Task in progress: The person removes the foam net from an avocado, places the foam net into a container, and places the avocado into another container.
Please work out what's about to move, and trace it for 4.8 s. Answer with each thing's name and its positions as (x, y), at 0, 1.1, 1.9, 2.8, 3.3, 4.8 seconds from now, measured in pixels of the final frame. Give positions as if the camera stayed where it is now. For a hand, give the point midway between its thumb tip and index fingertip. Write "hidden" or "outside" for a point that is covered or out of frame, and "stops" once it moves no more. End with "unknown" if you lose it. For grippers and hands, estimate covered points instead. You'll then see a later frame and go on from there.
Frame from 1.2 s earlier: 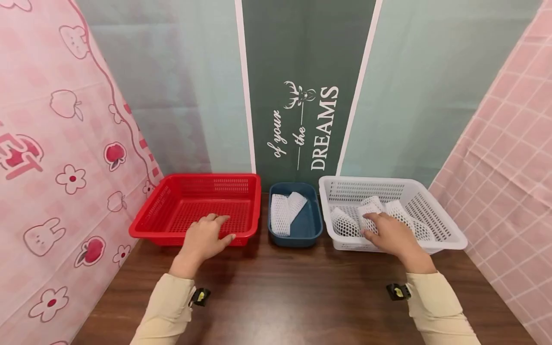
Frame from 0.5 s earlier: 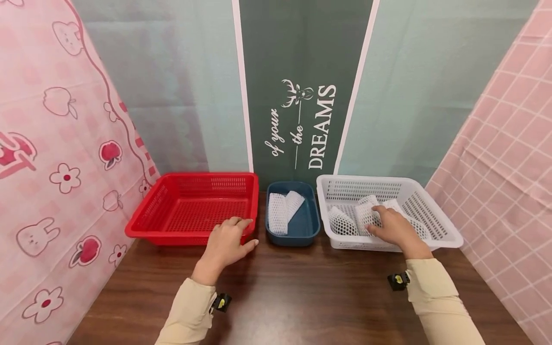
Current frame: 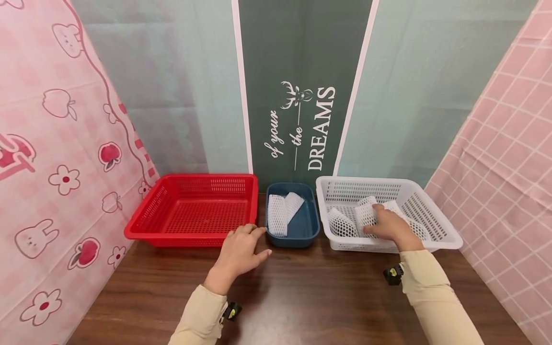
dark green avocado: (367, 219) (364, 220) (358, 212) (330, 221) (314, 231) (286, 259)
white foam net sleeve: (366, 218) (363, 218) (355, 209) (326, 218) (311, 229) (283, 258)
left hand: (272, 243) (288, 264) (268, 246) (240, 253) (230, 260) (239, 265)
right hand: (377, 219) (374, 222) (368, 212) (340, 222) (321, 231) (295, 261)

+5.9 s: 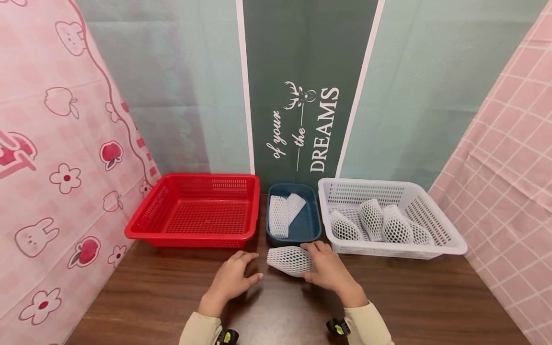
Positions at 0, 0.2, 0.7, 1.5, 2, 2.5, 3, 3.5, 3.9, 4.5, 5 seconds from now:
dark green avocado: (295, 261) (296, 261) (296, 261) (296, 262) (296, 262) (292, 264) (290, 265) (283, 264) (280, 262) stops
left hand: (264, 268) (268, 267) (269, 266) (280, 268) stops
right hand: (309, 263) (313, 263) (318, 264) (319, 266) (321, 266) (322, 267) (320, 266) (321, 265) (325, 265) (324, 265) (308, 266)

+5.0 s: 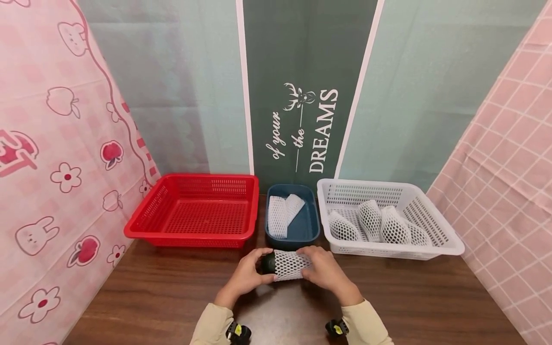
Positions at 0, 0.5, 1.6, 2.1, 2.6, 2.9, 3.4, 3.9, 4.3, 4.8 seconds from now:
dark green avocado: (277, 265) (277, 265) (263, 271) (247, 267) (237, 267) (230, 265) (219, 269) (219, 268) (213, 253) (215, 235)
white foam net sleeve: (292, 265) (289, 265) (303, 266) (301, 252) (300, 230) (300, 219) (294, 219) (297, 220) (294, 216) (294, 216)
left hand: (280, 267) (280, 270) (265, 274) (249, 271) (238, 271) (230, 268) (219, 273) (218, 271) (211, 256) (214, 238)
right hand: (306, 266) (304, 269) (323, 268) (318, 251) (316, 227) (316, 216) (311, 208) (308, 216) (295, 222) (279, 227)

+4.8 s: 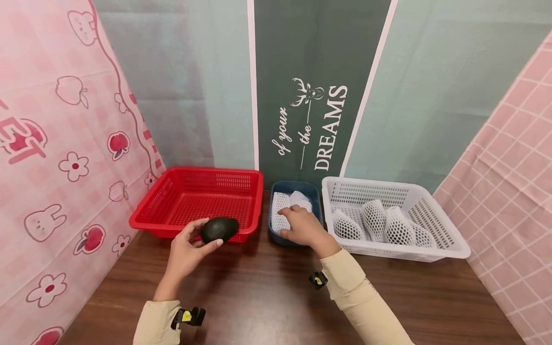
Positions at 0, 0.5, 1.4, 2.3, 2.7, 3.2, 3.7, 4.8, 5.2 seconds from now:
dark green avocado: (220, 230) (229, 216) (244, 200) stops
left hand: (218, 232) (221, 220) (247, 229) (274, 241) (281, 246) (289, 252) (294, 257) (296, 267) (295, 264)
right hand: (283, 224) (272, 226) (292, 227) (323, 227) (334, 226) (345, 223) stops

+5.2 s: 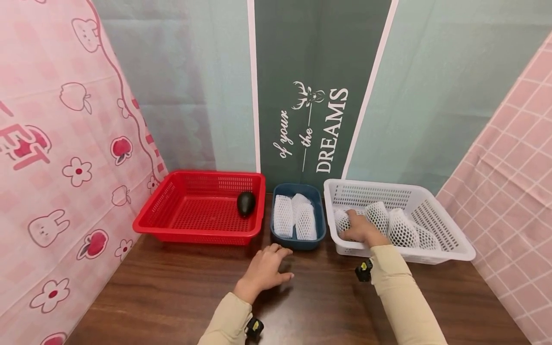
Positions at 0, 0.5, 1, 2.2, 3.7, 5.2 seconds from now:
dark green avocado: (346, 225) (347, 216) (348, 219) (317, 231) (291, 256) (298, 259)
white foam net sleeve: (343, 222) (346, 214) (345, 217) (314, 229) (286, 255) (293, 257)
left hand: (297, 267) (297, 256) (286, 256) (259, 258) (247, 267) (273, 259)
right hand: (351, 225) (355, 215) (355, 219) (321, 231) (297, 259) (312, 261)

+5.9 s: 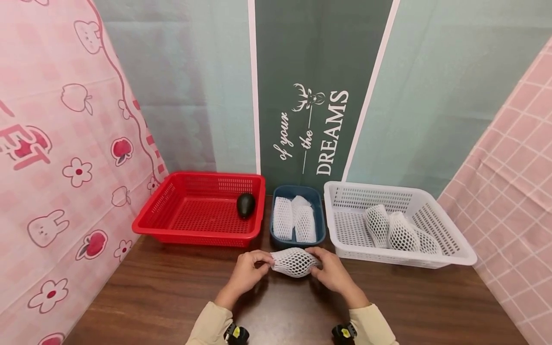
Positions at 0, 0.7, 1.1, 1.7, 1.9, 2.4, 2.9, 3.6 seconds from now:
dark green avocado: (297, 263) (293, 266) (291, 266) (283, 265) (282, 268) (280, 267) stops
right hand: (314, 263) (314, 266) (314, 264) (323, 266) (324, 268) (320, 265) (309, 268) (312, 269)

